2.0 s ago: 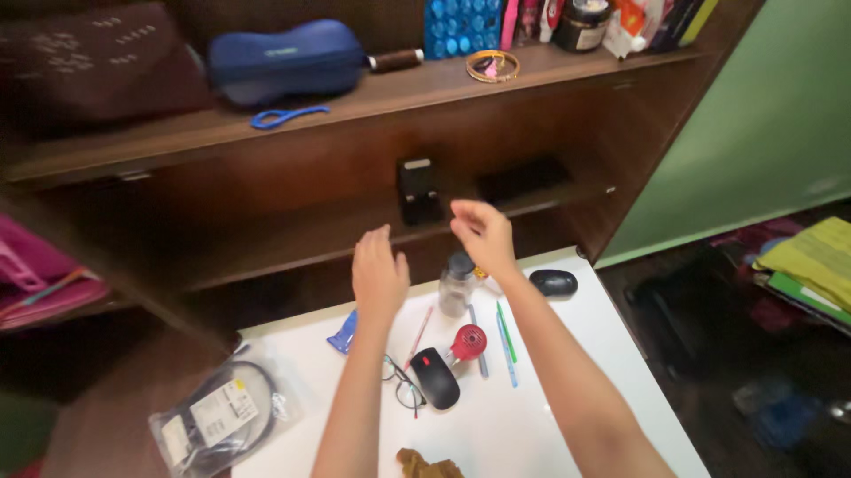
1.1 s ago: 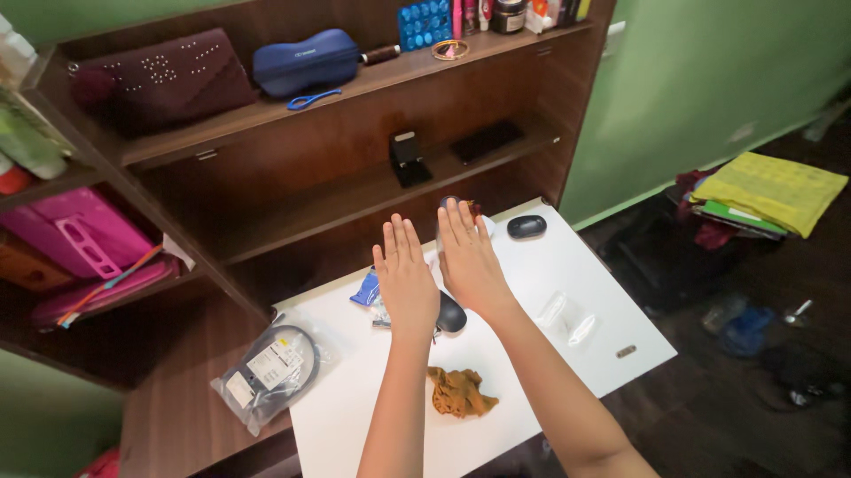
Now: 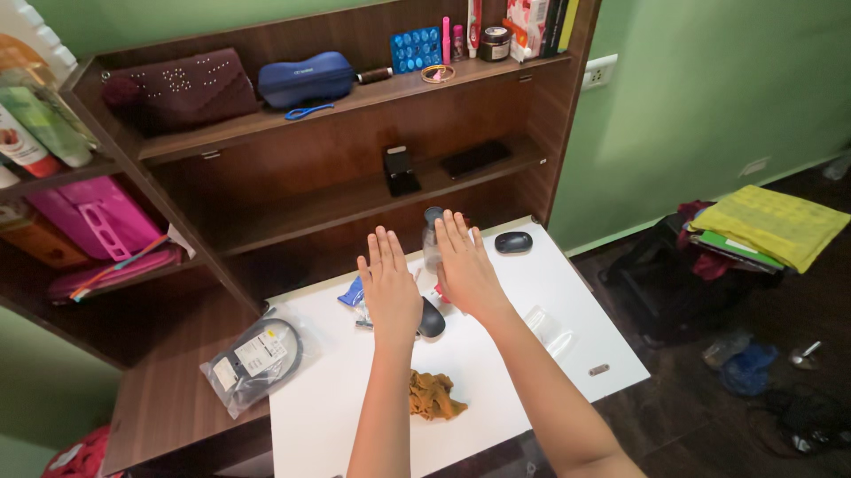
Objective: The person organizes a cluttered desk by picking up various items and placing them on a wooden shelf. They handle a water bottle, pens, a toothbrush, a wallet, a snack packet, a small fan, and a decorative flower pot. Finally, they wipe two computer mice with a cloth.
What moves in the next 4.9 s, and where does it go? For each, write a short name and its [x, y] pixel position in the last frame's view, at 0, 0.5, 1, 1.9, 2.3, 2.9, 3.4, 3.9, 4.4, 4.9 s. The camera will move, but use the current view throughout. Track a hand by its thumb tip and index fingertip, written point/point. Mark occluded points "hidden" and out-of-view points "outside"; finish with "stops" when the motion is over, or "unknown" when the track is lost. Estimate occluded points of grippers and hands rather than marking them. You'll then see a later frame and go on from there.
small clear plastic bag: [548, 332] [548, 332] [548, 332] [548, 332] [568, 326] [583, 303] [550, 279] [500, 252] [465, 265] [436, 273]
crumpled mustard-brown cloth: [433, 396] [433, 396] [433, 396] [496, 376] [511, 383] [493, 383] stops
left hand: [415, 271]/[389, 232] [416, 288]/[406, 251] [451, 323]/[449, 310] [488, 331]/[487, 325] [542, 334]/[541, 318] [549, 315]/[566, 303] [531, 256]/[532, 261] [507, 270]/[504, 265] [491, 290]/[483, 283] [462, 297]/[455, 289]
right hand: [441, 264]/[441, 221] [462, 274]/[463, 234] [499, 314]/[494, 302] [506, 379]/[503, 347] [568, 338]/[591, 304] [599, 302]/[601, 297] [568, 277]/[569, 271] [511, 262]/[515, 246] [493, 276]/[483, 264] [469, 277]/[457, 275]

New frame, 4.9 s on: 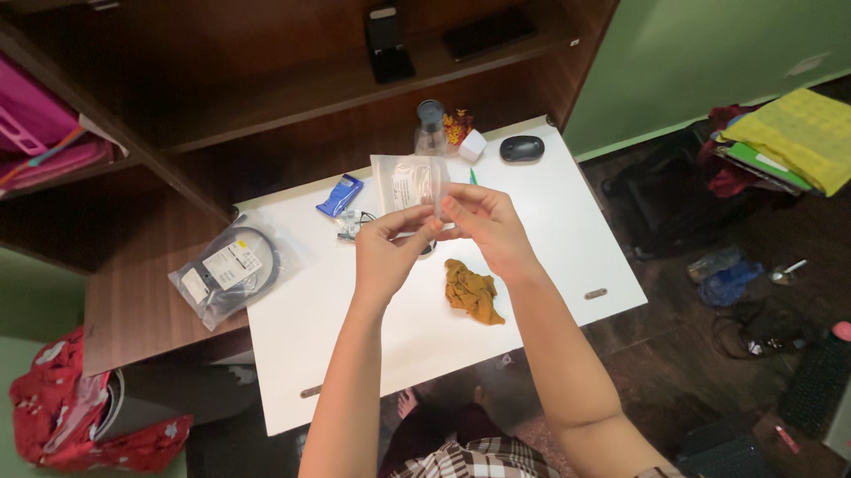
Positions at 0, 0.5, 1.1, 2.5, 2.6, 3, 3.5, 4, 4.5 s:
small clear plastic bag: [407, 186] [393, 193] [355, 215] [287, 232] [273, 234] [170, 236] [106, 236] [43, 194] outside
left hand: [438, 224]/[430, 210] [420, 221]/[422, 210] [365, 225]/[366, 225] [252, 235]/[234, 220] [237, 241]/[217, 227] [178, 265]/[181, 256] [118, 267]/[132, 256] [105, 233]/[107, 227] [18, 174]/[13, 165]
right hand: [447, 200]/[433, 194] [440, 198]/[424, 200] [393, 213]/[386, 189] [322, 231]/[320, 205] [309, 227]/[308, 207] [198, 237]/[202, 218] [127, 250]/[124, 224] [80, 197]/[91, 196] [19, 177]/[15, 180]

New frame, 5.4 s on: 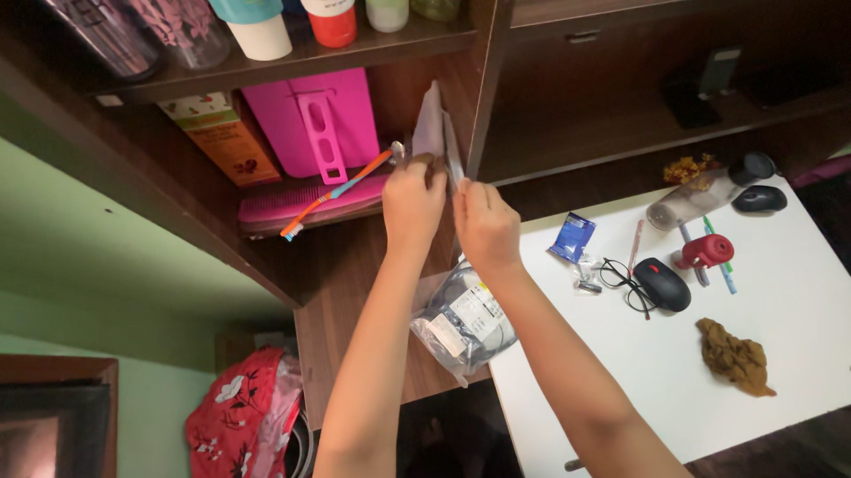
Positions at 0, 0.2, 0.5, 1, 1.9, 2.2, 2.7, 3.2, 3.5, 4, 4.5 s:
small clear plastic bag: [452, 149] [453, 143] [453, 143] [450, 141] [460, 171] stops
orange and blue toothbrush: [338, 193] [338, 193] [338, 193] [338, 193] [352, 200] [335, 213] [426, 223] [614, 126] [616, 17] [562, 18] [569, 21]
left hand: [440, 165]/[434, 160] [444, 168]/[436, 161] [440, 166]/[433, 158] [445, 171]/[434, 161] [314, 230]/[307, 222] [288, 252]/[276, 244] [385, 290]/[321, 258] [555, 204]/[548, 151] [599, 49]/outside [562, 31]/[568, 9] [575, 58]/[580, 11]
right hand: [461, 187]/[465, 189] [459, 175]/[466, 183] [454, 173]/[466, 185] [452, 184]/[461, 188] [385, 259]/[402, 261] [390, 250]/[402, 247] [465, 255]/[451, 240] [675, 140]/[674, 123] [665, 17]/outside [610, 11]/outside [618, 10]/outside

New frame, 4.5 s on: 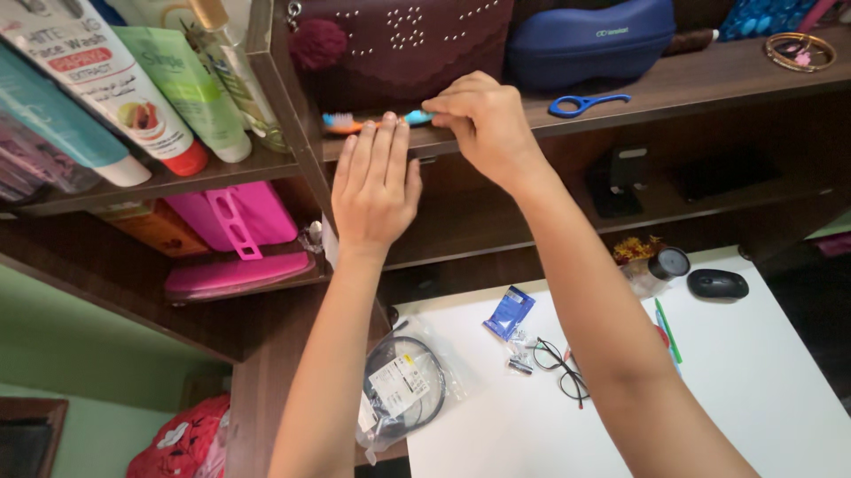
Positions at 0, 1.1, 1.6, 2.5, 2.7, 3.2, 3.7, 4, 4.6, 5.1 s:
black-framed eyeglasses: [558, 370] [558, 370] [558, 370] [558, 370] [558, 370] [558, 370] [558, 370] [558, 370] [558, 370] [580, 365]
left hand: [411, 159]/[401, 120] [425, 161]/[395, 123] [426, 157]/[394, 120] [460, 314]/[434, 272] [463, 355]/[442, 312] [489, 434]/[465, 391] outside/[501, 427] outside/[542, 429] [602, 448]/[582, 408] [601, 463]/[578, 431]
right hand: [444, 116]/[429, 102] [460, 127]/[444, 106] [461, 133]/[443, 111] [472, 313]/[490, 264] [483, 354]/[498, 299] [505, 424]/[521, 369] [546, 464]/[570, 412] outside/[648, 441] [668, 437]/[651, 422] [593, 407]/[590, 366]

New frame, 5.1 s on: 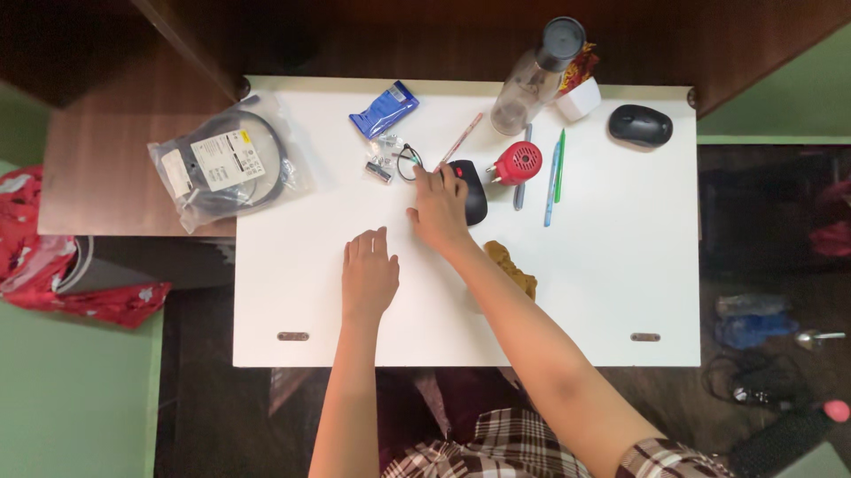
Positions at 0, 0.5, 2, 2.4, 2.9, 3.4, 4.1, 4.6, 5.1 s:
black-framed eyeglasses: [414, 169] [407, 206] [417, 235] stops
light blue pen: [552, 185] [552, 185] [555, 187] [545, 175] [562, 177] [575, 147] [544, 149] outside outside
green pen: [560, 166] [560, 166] [561, 191] [552, 181] [571, 181] [584, 141] [571, 150] outside outside
pink patterned pen: [461, 138] [461, 138] [461, 138] [461, 138] [462, 137] [492, 143] [521, 155] outside outside
left hand: [395, 259]/[381, 227] [399, 257]/[378, 222] [552, 233]/[562, 210] [518, 201]/[520, 199] [461, 155]/[448, 146] [477, 161]/[484, 144] [555, 164]/[563, 83] outside outside
right hand: [412, 211]/[418, 168] [424, 243]/[407, 213] [557, 206]/[569, 216] [558, 195]/[569, 197] [577, 190]/[577, 189] [613, 163]/[614, 145] [608, 195]/[604, 160] outside outside

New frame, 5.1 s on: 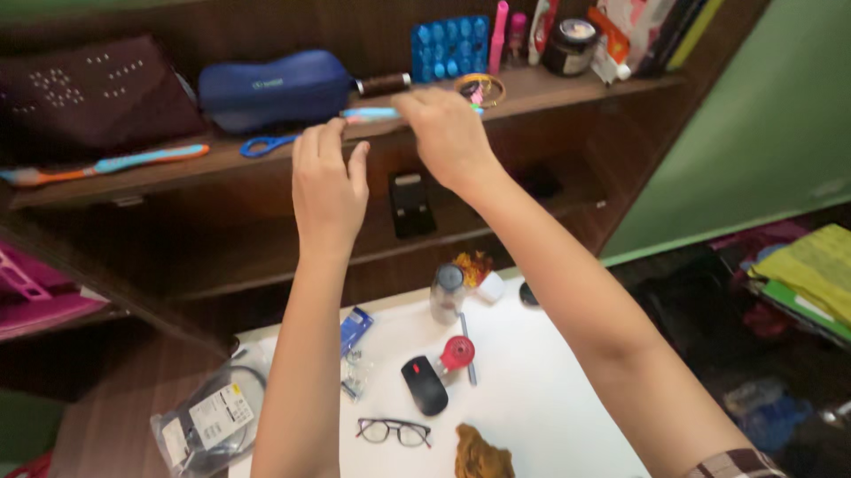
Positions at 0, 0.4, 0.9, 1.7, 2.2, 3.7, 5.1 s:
light blue pen: [379, 114] [383, 124] [427, 99] [394, 130] [387, 125] [409, 107] [409, 107]
green pen: [413, 176] [407, 146] [400, 113] [400, 113] [393, 110] [410, 102] [410, 102]
pink patterned pen: [376, 121] [384, 116] [394, 111] [394, 111] [387, 105] [405, 97] [405, 97]
black smartphone: [535, 182] [535, 182] [535, 182] [535, 182] [535, 182] [535, 182] [578, 172]
left hand: [361, 145]/[347, 121] [362, 138]/[344, 116] [374, 137]/[349, 111] [359, 139]/[347, 105] [362, 137]/[353, 107] [442, 228]/[423, 198] [487, 204]/[483, 196]
right hand: [417, 115]/[397, 104] [412, 120]/[395, 100] [434, 109]/[430, 83] [420, 123]/[415, 117] [422, 117]/[408, 109] [550, 210]/[550, 190] [595, 207]/[609, 155]

